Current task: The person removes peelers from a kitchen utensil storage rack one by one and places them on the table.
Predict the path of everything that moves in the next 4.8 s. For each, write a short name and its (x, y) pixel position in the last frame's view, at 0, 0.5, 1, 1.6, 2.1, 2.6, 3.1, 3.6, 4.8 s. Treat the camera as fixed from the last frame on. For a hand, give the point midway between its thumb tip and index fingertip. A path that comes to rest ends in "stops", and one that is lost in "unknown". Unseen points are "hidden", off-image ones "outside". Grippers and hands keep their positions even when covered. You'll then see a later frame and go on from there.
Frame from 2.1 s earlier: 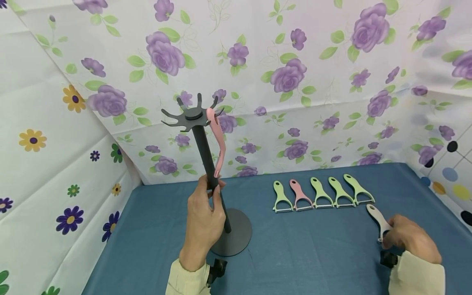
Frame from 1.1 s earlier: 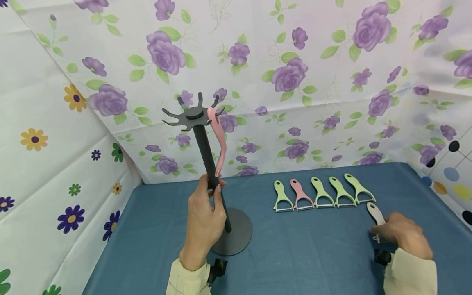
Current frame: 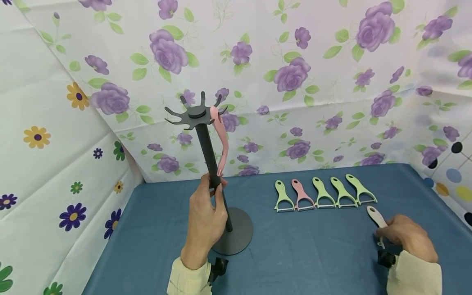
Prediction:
right hand: (375, 234) (375, 226) (371, 206) (353, 188) (328, 181) (312, 180) (290, 174) (272, 166) (241, 147)

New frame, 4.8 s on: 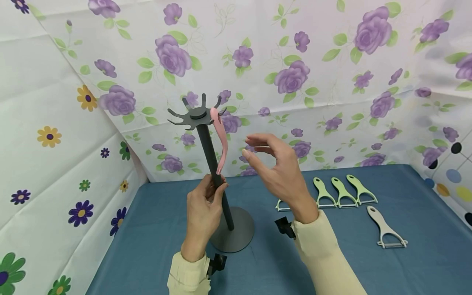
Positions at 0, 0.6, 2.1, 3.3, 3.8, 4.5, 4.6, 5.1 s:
pink peeler: (223, 140) (223, 140) (237, 129) (254, 143) (262, 147) (271, 153) (272, 154) (281, 156)
right hand: (242, 146) (228, 142) (230, 136) (247, 147) (255, 151) (263, 157) (264, 157) (272, 158)

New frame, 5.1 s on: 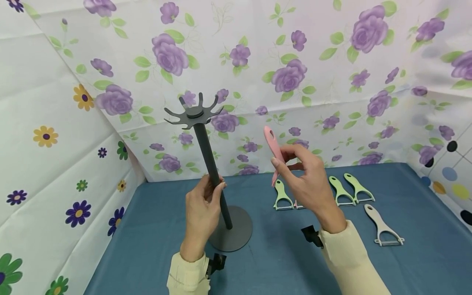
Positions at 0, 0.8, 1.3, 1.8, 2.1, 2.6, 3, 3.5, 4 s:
pink peeler: (278, 155) (289, 158) (296, 158) (304, 158) (309, 158) (317, 160) (324, 161) (332, 163) (342, 167)
right hand: (270, 157) (280, 160) (288, 161) (296, 160) (301, 160) (309, 161) (315, 162) (322, 165) (332, 169)

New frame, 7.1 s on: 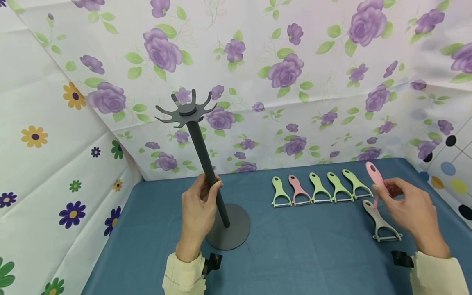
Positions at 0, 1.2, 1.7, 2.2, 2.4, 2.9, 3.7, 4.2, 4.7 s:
pink peeler: (379, 184) (391, 191) (394, 191) (392, 192) (392, 192) (388, 193) (386, 194) (384, 195) hidden
right hand: (370, 184) (386, 192) (389, 192) (389, 193) (389, 194) (383, 193) (380, 195) (376, 196) unknown

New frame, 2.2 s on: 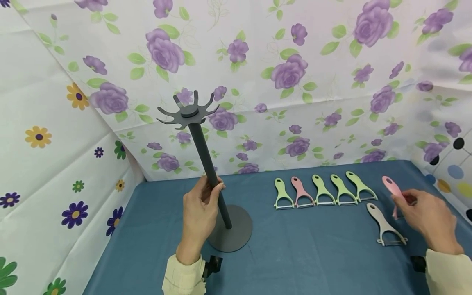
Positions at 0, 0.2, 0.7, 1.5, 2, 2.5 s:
pink peeler: (398, 195) (397, 195) (393, 196) (391, 197) (389, 198) hidden
right hand: (394, 196) (393, 197) (388, 196) (384, 198) (380, 199) unknown

